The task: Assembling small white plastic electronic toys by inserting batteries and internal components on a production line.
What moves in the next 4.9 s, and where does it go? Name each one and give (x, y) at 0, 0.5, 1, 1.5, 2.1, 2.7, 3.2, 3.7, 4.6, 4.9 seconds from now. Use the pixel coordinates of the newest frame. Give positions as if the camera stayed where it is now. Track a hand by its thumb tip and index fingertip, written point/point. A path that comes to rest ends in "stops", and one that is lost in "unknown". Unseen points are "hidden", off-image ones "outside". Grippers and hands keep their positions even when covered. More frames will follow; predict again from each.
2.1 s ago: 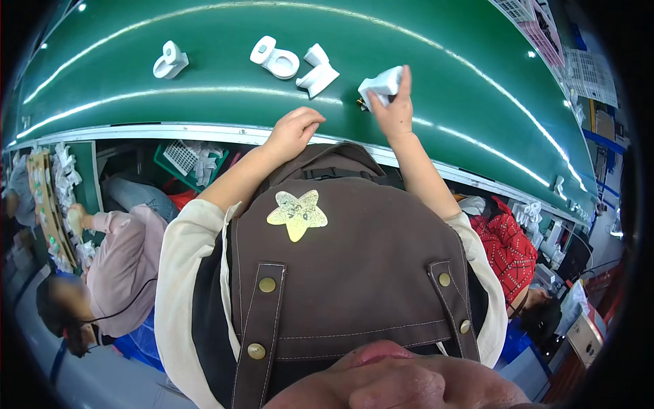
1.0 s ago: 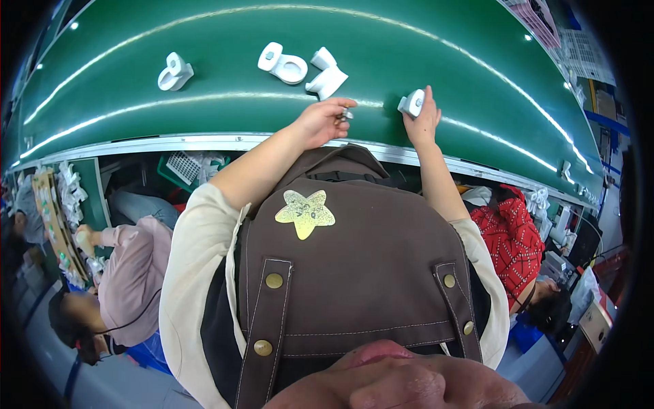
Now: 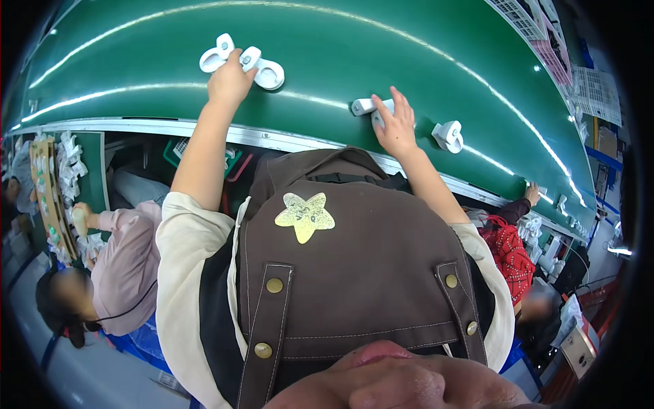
white toy toilet: (374, 109) (395, 94) (371, 113) (394, 118) (384, 121) (382, 113) (368, 114) (397, 111) (465, 119) (371, 77)
white toy toilet: (263, 70) (299, 74) (299, 74) (299, 74) (299, 74) (299, 74) (299, 74) (299, 74) (278, 71) (260, 70)
white toy toilet: (216, 54) (216, 54) (216, 54) (216, 54) (216, 54) (216, 54) (216, 54) (216, 54) (229, 65) (211, 69)
pair of black and gold batteries: (340, 112) (303, 100) (341, 111) (370, 124) (372, 121) (370, 113) (358, 111) (395, 111) (464, 139) (394, 120)
left hand: (254, 68)/(238, 56) (300, 101)/(308, 81) (350, 115)/(347, 100) (375, 131)/(370, 125) (366, 124)/(361, 90) (358, 119)/(371, 115) (354, 116)/(363, 110) (351, 143)/(364, 111) (269, 66)/(264, 47) (255, 68)/(244, 42)
right hand: (381, 124)/(376, 94) (395, 115)/(400, 79) (406, 121)/(369, 102) (399, 142)/(397, 99) (397, 143)/(380, 100) (392, 136)/(385, 91) (387, 123)/(362, 99) (423, 109)/(398, 89) (493, 153)/(453, 85) (370, 83)/(395, 57)

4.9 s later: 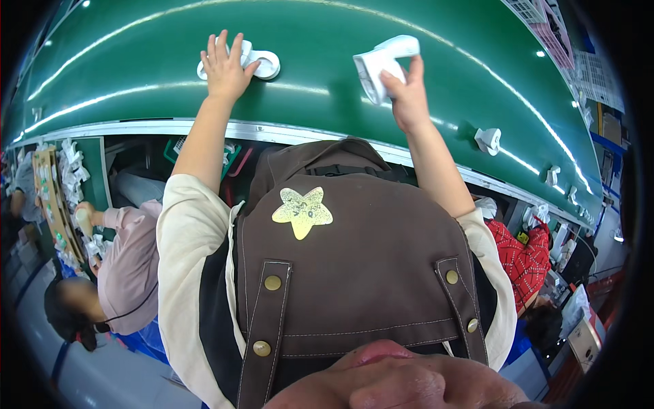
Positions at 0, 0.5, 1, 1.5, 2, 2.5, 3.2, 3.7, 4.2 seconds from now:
white toy toilet: (382, 67) (343, 71) (407, 93) (409, 92) (405, 101) stops
white toy toilet: (261, 62) (259, 58) (267, 61) (267, 61) (267, 61) (289, 83) (334, 118) (302, 107) (292, 94)
white toy toilet: (207, 65) (224, 61) stops
pair of black and gold batteries: (410, 115) (340, 101) (344, 96) (347, 91) (249, 99) (240, 90) (317, 133) (290, 108) (279, 95)
left hand: (255, 61)/(241, 35) (284, 88)/(288, 68) (348, 105)/(361, 92) (346, 93)/(350, 82) (254, 99)/(258, 88) (245, 96)/(249, 78) (311, 136)/(320, 128) (303, 127)/(282, 74) (255, 106)/(242, 63)
right hand: (381, 74)/(405, 45) (340, 91)/(348, 49) (422, 88)/(397, 79) (398, 105)/(426, 79) (288, 88)/(283, 48) (306, 68)/(292, 61) (357, 104)/(334, 91) (330, 100)/(318, 73) (322, 80)/(302, 70)

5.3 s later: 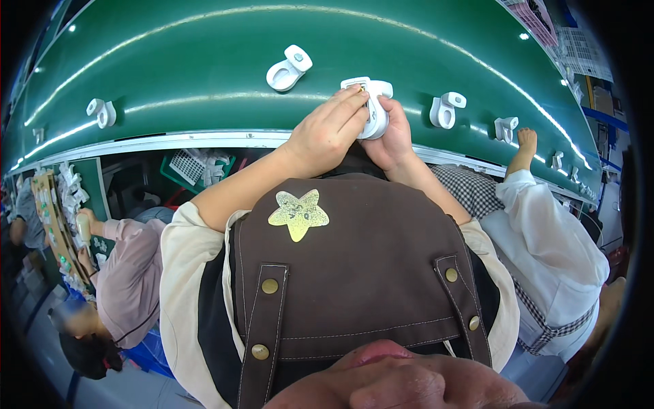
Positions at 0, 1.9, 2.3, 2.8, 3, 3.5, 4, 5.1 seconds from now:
white toy toilet: (370, 105) (558, 304) (297, 36) (277, 78) (308, 73) (347, 103) (340, 95) (207, 122)
white toy toilet: (289, 69) (265, 64) (185, 87) (180, 97) (180, 103) (180, 103) (180, 103) (225, 127)
pair of black and gold batteries: (361, 100) hidden hidden hidden (301, 100) (272, 110) (243, 122) (191, 138)
left hand: (353, 122)/(365, 112) (279, 84)/(259, 60) (209, 97)/(180, 88) (210, 110)/(185, 97) (242, 110)/(232, 88) (319, 118)/(323, 107) (243, 114)/(247, 108) (193, 137)/(201, 113)
right hand: (383, 97)/(359, 89) (570, 274)/(601, 202) (329, 42)/(351, 7) (299, 91)/(302, 55) (322, 71)/(347, 49) (375, 90)/(351, 87) (352, 102)/(374, 70) (263, 115)/(243, 111)

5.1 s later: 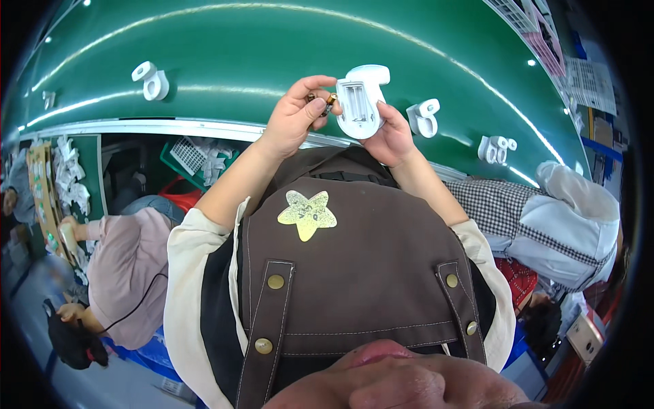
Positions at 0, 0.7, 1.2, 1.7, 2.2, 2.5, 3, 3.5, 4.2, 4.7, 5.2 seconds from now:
white toy toilet: (361, 101) (368, 107) (365, 100) (359, 100) (362, 96) (361, 93) (358, 91) (363, 94) (426, 71) (498, 127) (309, 64)
pair of black and gold batteries: (323, 100) (330, 107) (335, 112) (348, 102) (349, 99) (348, 97) (345, 94) hidden hidden hidden hidden
left hand: (321, 100)/(332, 79) (346, 124)/(358, 116) (343, 123)/(360, 119) (352, 121)/(353, 113) (348, 117)/(340, 91) (335, 100)/(336, 70) (327, 100)/(334, 79) (343, 94)/(341, 83) (300, 106)/(294, 57) (287, 91)/(292, 77) (265, 104)/(268, 91)
right hand: (382, 100)/(354, 88) (386, 108)/(359, 96) (383, 104)/(352, 92) (382, 104)/(348, 91) (380, 103)/(352, 86) (378, 97)/(351, 80) (374, 95)/(355, 75) (371, 103)/(354, 83) (450, 69)/(418, 40) (503, 126)/(452, 71) (313, 83)/(317, 44)

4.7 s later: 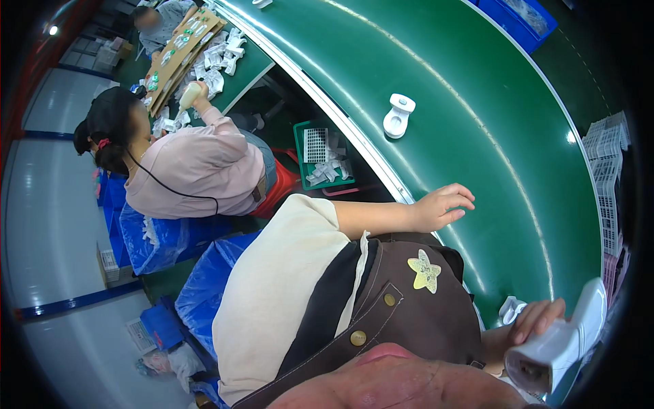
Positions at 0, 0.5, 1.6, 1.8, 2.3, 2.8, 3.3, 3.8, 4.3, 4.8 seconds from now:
white toy toilet: (555, 346) (480, 201) (502, 253) (497, 249) (488, 244) (501, 254) stops
white toy toilet: (399, 116) (399, 116) (399, 116) (399, 116) (419, 131) (440, 167) (478, 214) (473, 220) (469, 220) (478, 218)
pair of black and gold batteries: hidden hidden (467, 209) (458, 194) (425, 148) (447, 162) (472, 179) (461, 184) (465, 189) hidden
left hand: (460, 214)/(470, 209) (437, 204)/(447, 198) (465, 212)/(472, 209) (482, 236)/(488, 233) (431, 155)/(431, 145) (440, 164)/(440, 147) (472, 189)/(483, 178) (463, 188)/(469, 186) (471, 198)/(475, 196) (466, 221)/(470, 218)
right hand: (553, 345)/(558, 309) (464, 214)/(492, 192) (507, 258)/(496, 239) (502, 255)/(494, 239) (474, 248)/(507, 241) (440, 205)/(476, 181) (485, 211)/(489, 197) (492, 222)/(479, 202) stops

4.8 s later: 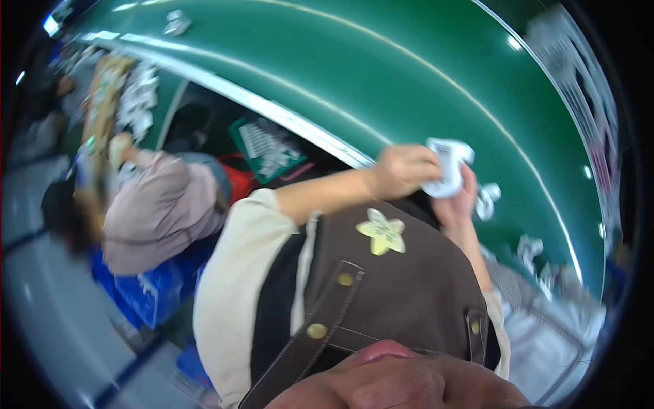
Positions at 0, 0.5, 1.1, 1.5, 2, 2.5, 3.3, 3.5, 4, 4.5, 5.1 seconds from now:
white toy toilet: (447, 167) (448, 160) (457, 150) (446, 155) (444, 158) (444, 161) (458, 163) (470, 158) (584, 279) (518, 149) (430, 120)
pair of black and gold batteries: hidden hidden (448, 152) (443, 153) (437, 155) (441, 160) (463, 157) (469, 156) hidden hidden (412, 140)
left hand: (432, 178)/(436, 174) (436, 173)/(439, 156) (420, 134)/(427, 120) (434, 155)/(435, 132) (426, 156)/(429, 144) (432, 161)/(436, 153) (444, 173)/(463, 160) (447, 179)/(465, 147) (404, 132)/(410, 124) (397, 139)/(403, 135) (382, 149)/(388, 146)
right hand: (463, 165)/(443, 148) (466, 159)/(447, 143) (474, 148)/(458, 135) (463, 151)/(443, 136) (463, 157)/(444, 140) (460, 158)/(444, 141) (472, 156)/(454, 143) (493, 153)/(469, 132) (594, 282)/(612, 196) (536, 159)/(523, 108) (421, 131)/(445, 105)

